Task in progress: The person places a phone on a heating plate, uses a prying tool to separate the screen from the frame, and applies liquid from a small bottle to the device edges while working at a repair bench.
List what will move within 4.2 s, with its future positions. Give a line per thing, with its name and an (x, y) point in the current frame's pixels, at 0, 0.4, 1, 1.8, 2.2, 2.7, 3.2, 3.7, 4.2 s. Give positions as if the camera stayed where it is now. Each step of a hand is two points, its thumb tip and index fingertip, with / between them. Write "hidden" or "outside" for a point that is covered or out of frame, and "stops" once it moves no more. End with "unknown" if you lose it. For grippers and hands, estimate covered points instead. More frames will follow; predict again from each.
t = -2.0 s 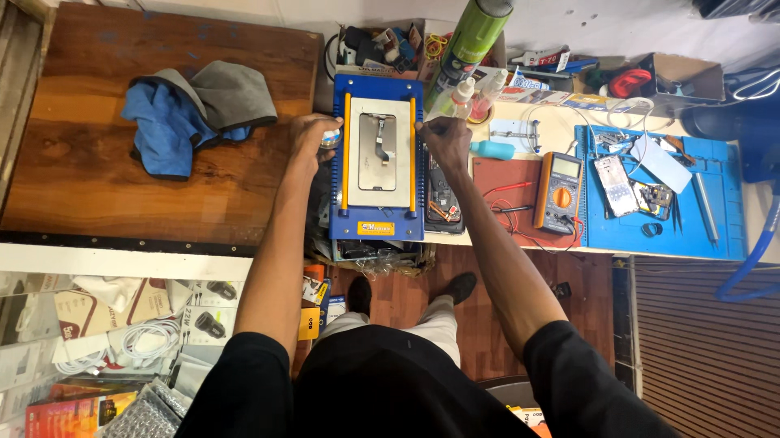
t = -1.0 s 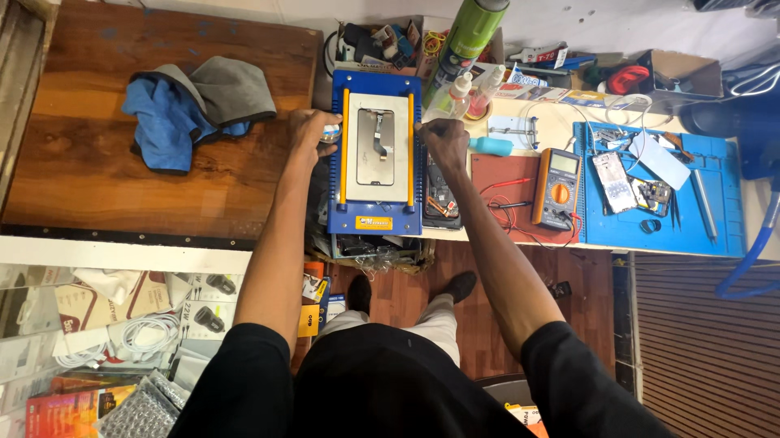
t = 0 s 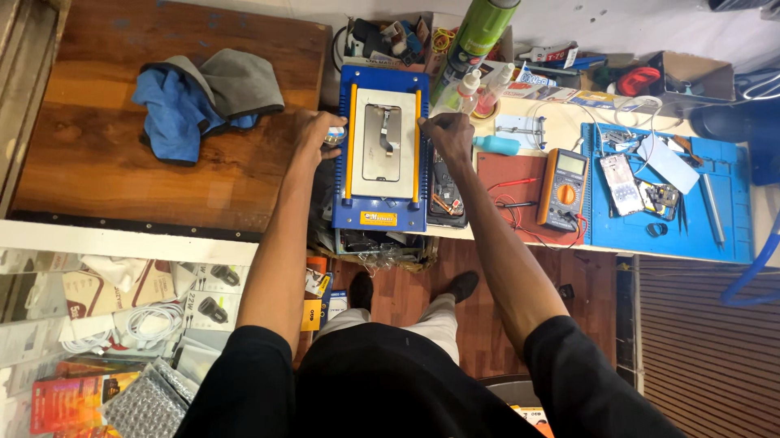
small wire spool with blue label: (334, 135) (339, 127) (330, 135) (333, 134) (338, 129) (348, 126) (343, 133) (336, 147) (328, 158)
left hand: (343, 118)/(341, 123) (345, 110)/(345, 115) (332, 116)/(334, 125) (333, 116)/(330, 119) (335, 110)/(337, 119) (345, 107)/(344, 113) (340, 116)/(337, 121) (330, 130)/(330, 134) (322, 143)/(323, 147)
right hand: (423, 121)/(429, 128) (431, 130)/(436, 138) (427, 127)/(432, 142) (428, 132)/(432, 141) (436, 144)/(440, 156) (444, 161)/(448, 167) (445, 154)/(447, 159) (436, 140)/(440, 153) (428, 133)/(433, 134)

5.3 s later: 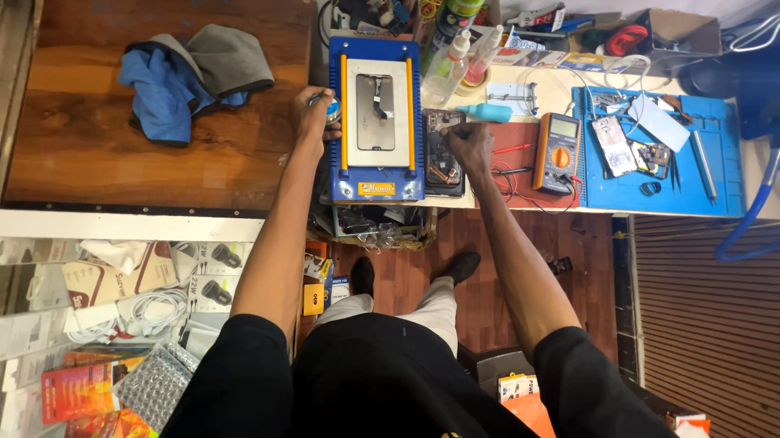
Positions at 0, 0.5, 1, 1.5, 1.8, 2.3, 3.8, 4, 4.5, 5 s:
small wire spool with blue label: (333, 111) (335, 113) (329, 122) (316, 133) (314, 144) (318, 145) (330, 126) (329, 127) (328, 127) (325, 106)
left hand: (331, 91)/(333, 95) (335, 92)/(336, 97) (326, 103)/(328, 106) (311, 115)/(315, 118) (309, 129)/(312, 130) (315, 131)/(315, 131) (334, 118)/(329, 110) (331, 121)/(329, 111) (330, 117)/(330, 112) (320, 91)/(322, 94)
right hand: (445, 130)/(449, 132) (446, 133)/(451, 136) (436, 125)/(439, 127) (419, 109)/(423, 116) (417, 106)/(423, 107) (411, 116)/(419, 108) (410, 204)/(431, 137) (411, 214)/(434, 137) (413, 216)/(433, 140) (451, 113)/(452, 116)

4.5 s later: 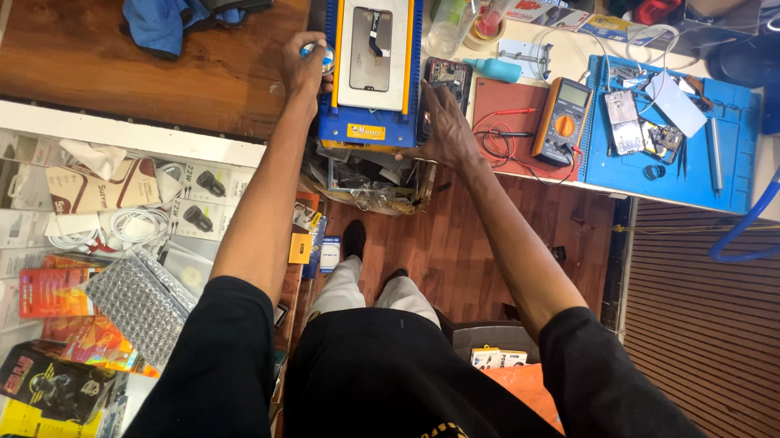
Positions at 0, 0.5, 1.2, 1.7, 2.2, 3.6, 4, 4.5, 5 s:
small wire spool with blue label: (319, 56) (321, 36) (295, 28) (290, 59) (314, 51) (311, 61) (312, 82) (318, 66) (317, 58)
left hand: (321, 44)/(323, 39) (316, 17)/(319, 22) (288, 7)/(290, 12) (283, 41)/(285, 44) (312, 31)/(313, 35) (309, 45)/(310, 45) (314, 67)/(313, 64) (316, 50)/(318, 49) (324, 44)/(326, 44)
right hand: (397, 162)/(426, 81) (451, 57)/(453, 62) (434, 35)/(442, 45) (420, 37)/(432, 45) (441, 51)/(447, 61) (438, 47)/(446, 58) (430, 40)/(441, 49) (436, 45)/(442, 55) (437, 57)/(443, 68)

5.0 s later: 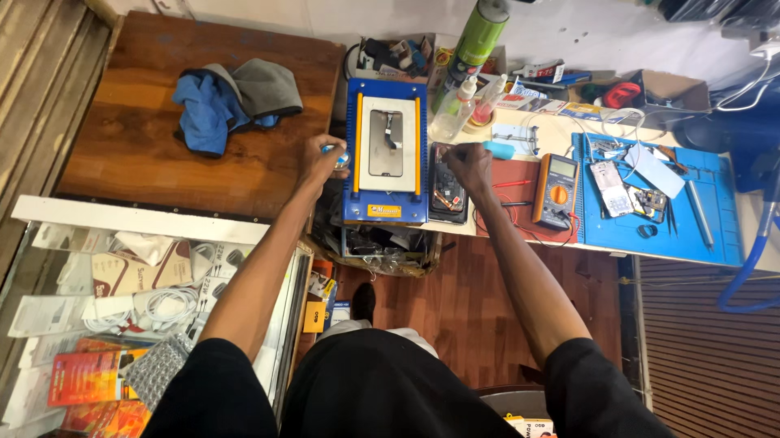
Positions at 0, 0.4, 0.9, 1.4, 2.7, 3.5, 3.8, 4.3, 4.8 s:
small wire spool with blue label: (338, 157) (341, 159) (326, 150) (309, 136) (310, 143) (289, 155) (314, 144) (308, 155) (301, 151)
left hand: (344, 146)/(345, 145) (347, 147)/(345, 143) (327, 137)/(324, 134) (309, 121)/(309, 122) (310, 130)/(306, 132) (284, 144)/(273, 152) (313, 131)/(309, 135) (306, 145)/(300, 149) (301, 141)/(299, 143)
right hand: (443, 150)/(448, 158) (449, 151)/(448, 165) (463, 136)/(451, 132) (448, 145)/(450, 156) (448, 141)/(452, 146) (424, 135)/(427, 140) (447, 152)/(452, 157) (441, 143)/(445, 149) (434, 148)/(439, 154)

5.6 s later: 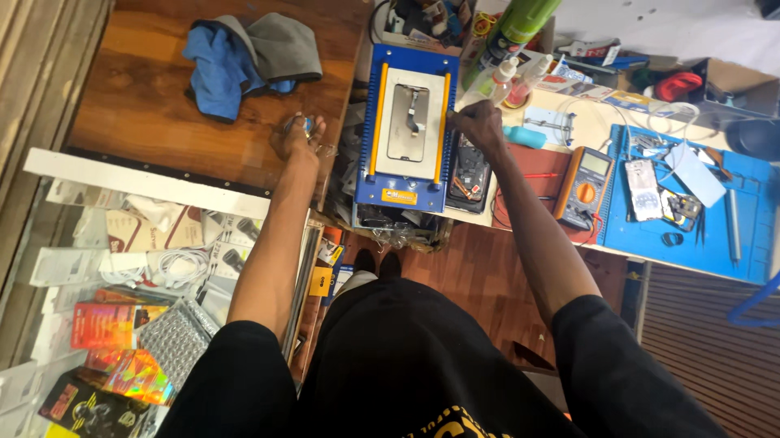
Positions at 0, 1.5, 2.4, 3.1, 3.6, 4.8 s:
small wire spool with blue label: (303, 125) (308, 129) (337, 121) (337, 109) (316, 115) (330, 115)
left hand: (302, 115)/(296, 116) (308, 117)/(302, 118) (338, 104)/(332, 106) (340, 93)/(333, 94) (320, 100)/(314, 102) (329, 102)/(319, 103)
right hand: (451, 115)/(455, 121) (453, 125)/(460, 132) (453, 164)/(450, 169) (495, 134)/(492, 137) (469, 113)/(461, 123) (458, 139)/(457, 144)

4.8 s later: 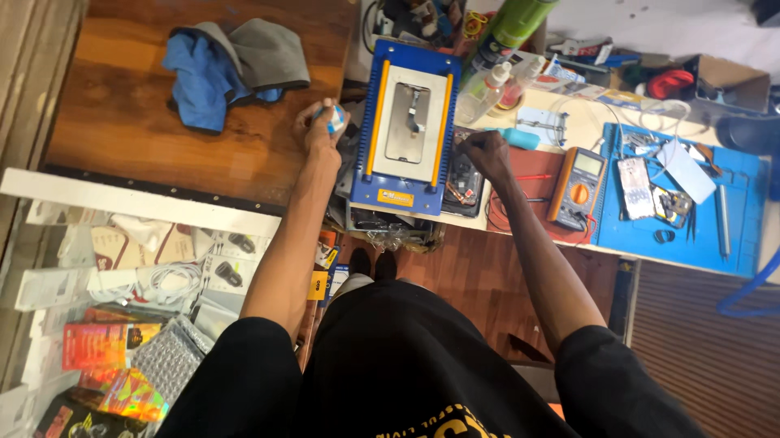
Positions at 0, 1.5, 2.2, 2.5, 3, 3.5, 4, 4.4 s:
small wire spool with blue label: (333, 118) (349, 108) (352, 120) (362, 111) (350, 134) (344, 159) (346, 151) (346, 143)
left hand: (331, 104)/(322, 105) (343, 96)/(344, 100) (357, 101)/(345, 102) (372, 95)/(373, 92) (352, 116)/(351, 118) (344, 141)/(342, 142) (344, 131)/(340, 136) (339, 124)/(350, 126)
right hand: (462, 145)/(461, 149) (471, 142)/(470, 151) (463, 142)/(467, 155) (471, 160)/(474, 175) (457, 140)/(461, 150) (443, 117)/(451, 129) (448, 113)/(458, 124) (447, 121)/(454, 132)

